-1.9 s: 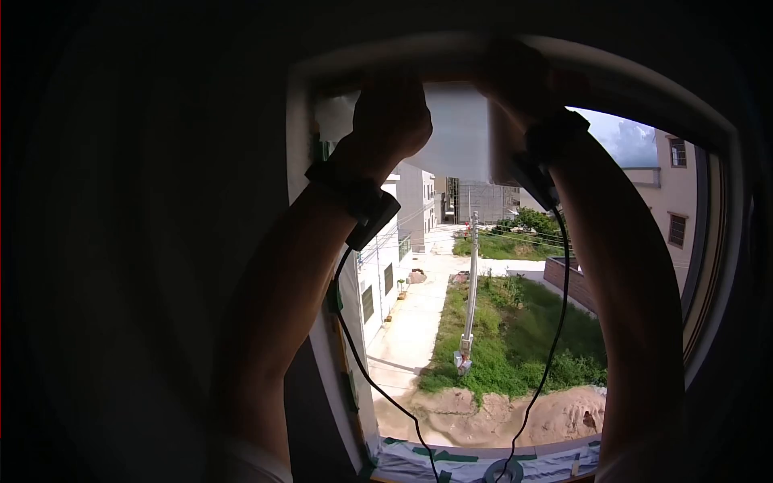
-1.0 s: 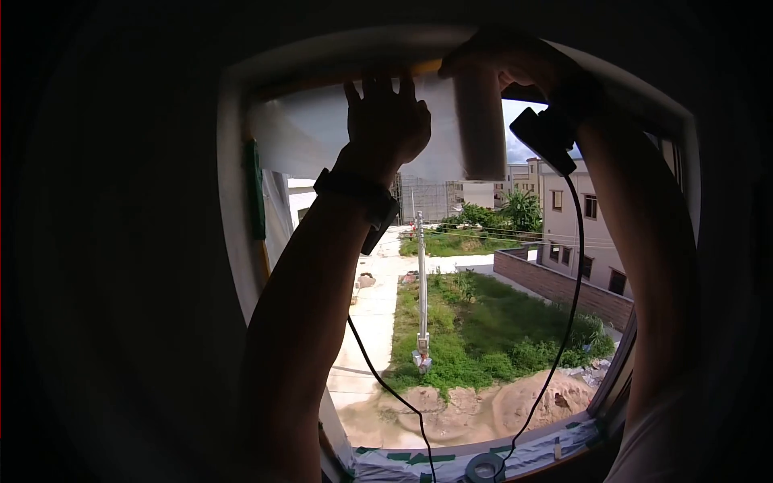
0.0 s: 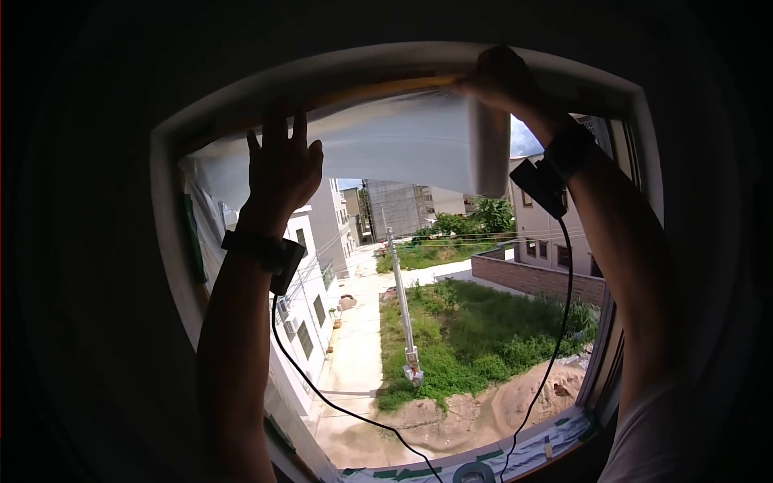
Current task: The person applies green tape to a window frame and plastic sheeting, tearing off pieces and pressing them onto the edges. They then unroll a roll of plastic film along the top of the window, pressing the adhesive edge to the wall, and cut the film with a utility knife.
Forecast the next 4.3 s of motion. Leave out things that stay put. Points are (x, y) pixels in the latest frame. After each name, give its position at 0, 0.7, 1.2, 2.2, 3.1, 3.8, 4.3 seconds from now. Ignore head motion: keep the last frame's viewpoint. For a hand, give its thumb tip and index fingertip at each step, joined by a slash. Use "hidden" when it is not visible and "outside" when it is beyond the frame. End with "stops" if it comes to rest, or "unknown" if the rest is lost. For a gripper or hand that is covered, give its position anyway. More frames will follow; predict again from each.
roll of translucent masking film with yellow tape edge: (489, 140) (516, 141) (516, 132) (516, 132) (504, 139) (498, 139) (533, 138)
left hand: (313, 143)/(297, 107) (311, 146)/(297, 108) (311, 148)/(296, 106) (330, 144)/(305, 104) (431, 64)/(421, 45) (485, 112)/(478, 82) (489, 112)/(484, 79)
right hand: (451, 87)/(478, 76) (484, 88)/(507, 90) (466, 75)/(489, 81) (472, 74)/(490, 62) (486, 71)/(489, 72) (474, 50)/(487, 36) (521, 81)/(509, 77)

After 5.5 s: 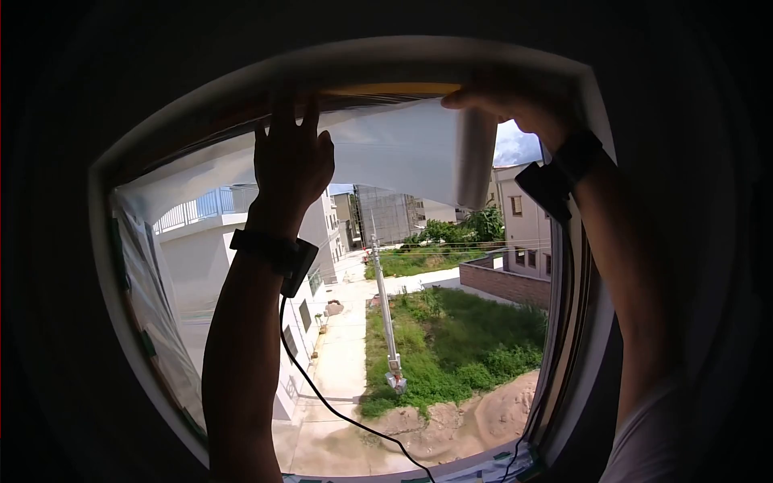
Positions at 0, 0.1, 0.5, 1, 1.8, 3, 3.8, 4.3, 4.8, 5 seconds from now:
roll of translucent masking film with yellow tape edge: (477, 152) (477, 145) (491, 137) (494, 141) (485, 139) (506, 135) (554, 130) stops
right hand: (451, 103)/(463, 94) (449, 93)/(463, 88) (453, 75)/(472, 80) (456, 75)/(472, 69) (462, 75)/(469, 65) (494, 77)/(482, 77) (519, 82)/(522, 61) (516, 83)/(522, 68) unknown

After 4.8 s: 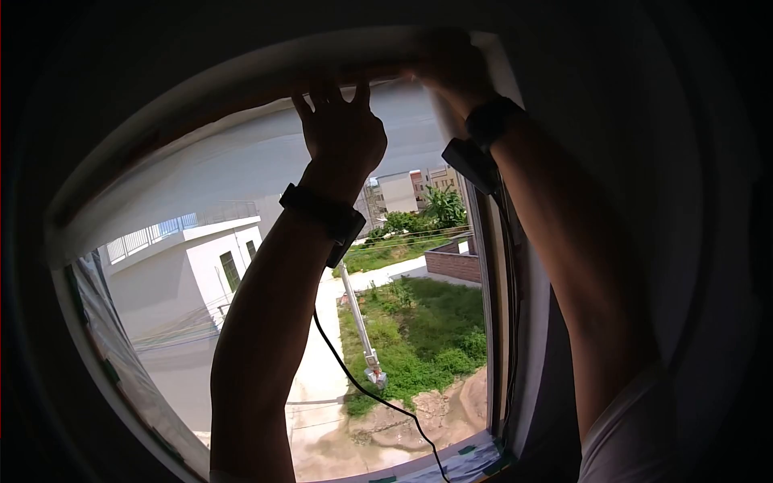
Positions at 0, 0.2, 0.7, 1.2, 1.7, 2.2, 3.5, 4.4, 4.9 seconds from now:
roll of translucent masking film with yellow tape edge: (464, 112) (463, 112) (461, 114) (485, 111) (503, 98) (513, 113) (533, 106) (525, 100) (521, 99)
left hand: (363, 116)/(359, 73) (404, 106)/(405, 67) (429, 104)/(418, 67) (430, 98)/(426, 65) (430, 88)/(428, 54) (428, 97)/(430, 61) (455, 101)/(448, 61) (470, 98)/(466, 64) (473, 97)/(469, 69)

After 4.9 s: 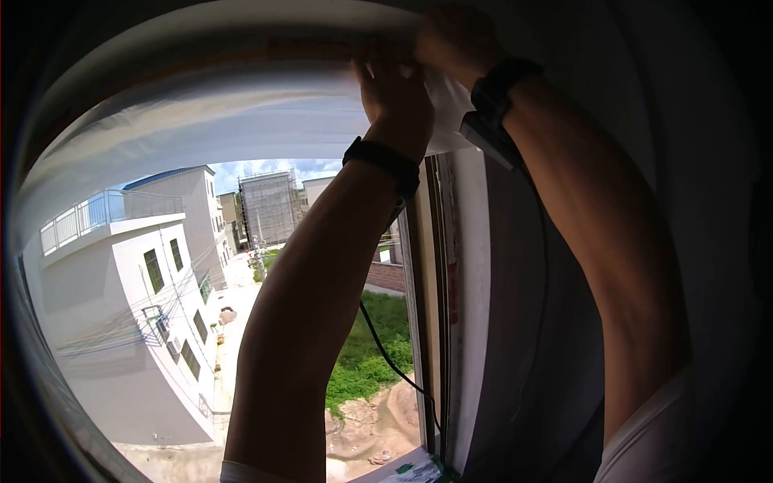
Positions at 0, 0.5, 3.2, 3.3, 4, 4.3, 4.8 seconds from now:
roll of translucent masking film with yellow tape edge: (465, 100) (472, 97) (473, 89) (473, 89) (473, 89) (481, 89) (482, 90)
utility knife with cream handle and dark blade: hidden hidden (369, 418) (369, 418) (406, 79) (414, 64) (419, 56)
right hand: (424, 35)/(428, 36) (426, 46)/(440, 26) unknown

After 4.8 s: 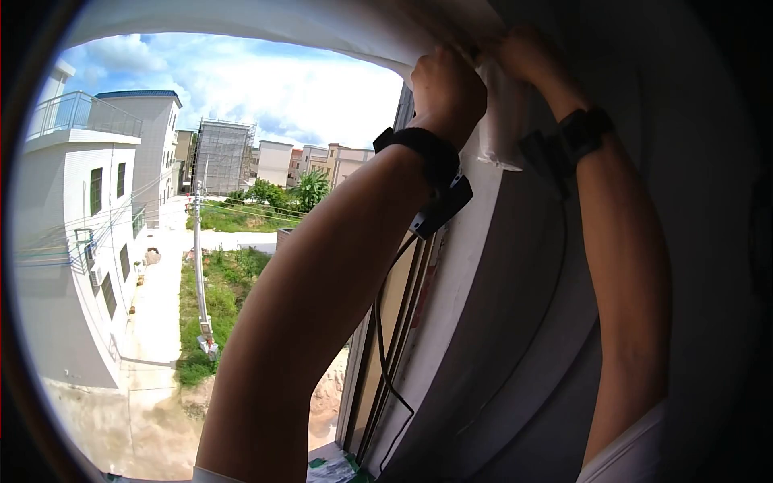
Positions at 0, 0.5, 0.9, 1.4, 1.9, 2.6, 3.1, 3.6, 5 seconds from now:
roll of translucent masking film with yellow tape edge: (505, 114) (505, 114) (505, 111) (507, 112) (509, 115) (509, 115) (507, 116) (503, 106) (521, 130)
utility knife with cream handle and dark blade: (471, 57) (473, 56) (474, 54) (476, 58) (479, 68) (472, 84) (467, 106) (460, 115) (297, 304)
left hand: (464, 71)/(462, 74) (471, 60)/(470, 64) (471, 58)/(464, 67) (471, 71)/(464, 77) (469, 84)/(464, 86) (466, 99)/(459, 101) (461, 115)/(456, 117) (449, 125)/(445, 132) (290, 323)/(287, 319)
right hand: (499, 49)/(483, 41) (495, 47)/(484, 44) (478, 43)/(486, 43) (473, 43)/(497, 44) (481, 49)/(493, 47) (482, 50)/(498, 47) (477, 51)/(499, 50) (472, 38)/(496, 38) (519, 50)/(535, 57)

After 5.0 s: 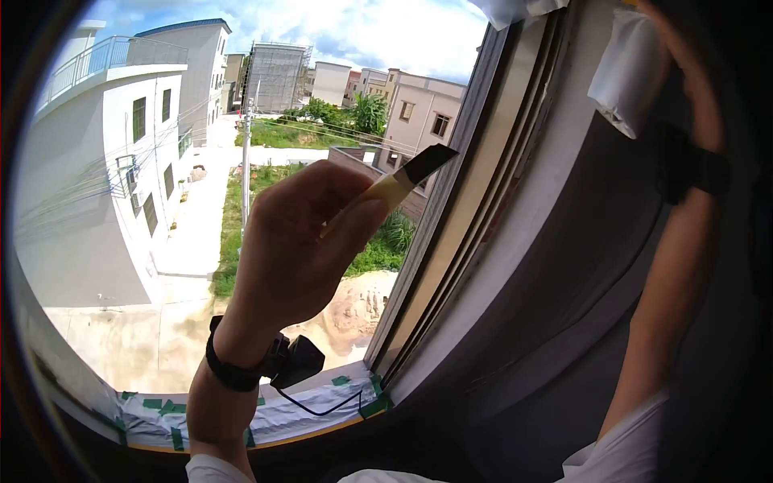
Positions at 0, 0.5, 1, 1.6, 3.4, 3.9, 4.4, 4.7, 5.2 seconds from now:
roll of translucent masking film with yellow tape edge: (628, 71) (480, 369) (361, 417) (338, 421) (377, 397) (379, 397) stops
utility knife with cream handle and dark blade: (396, 185) (261, 423) (260, 435) (224, 453) (211, 468) (198, 469) (185, 469) (177, 468) (175, 467)
left hand: (385, 206)/(379, 203) (260, 430)/(259, 425) (262, 444)/(256, 437) (226, 460)/(219, 451) (206, 471)/(203, 462) unknown
right hand: outside/(644, 12) (516, 293)/(509, 260) (359, 380)/(370, 387) (337, 382)/(343, 391) (405, 405)/(396, 410) unknown

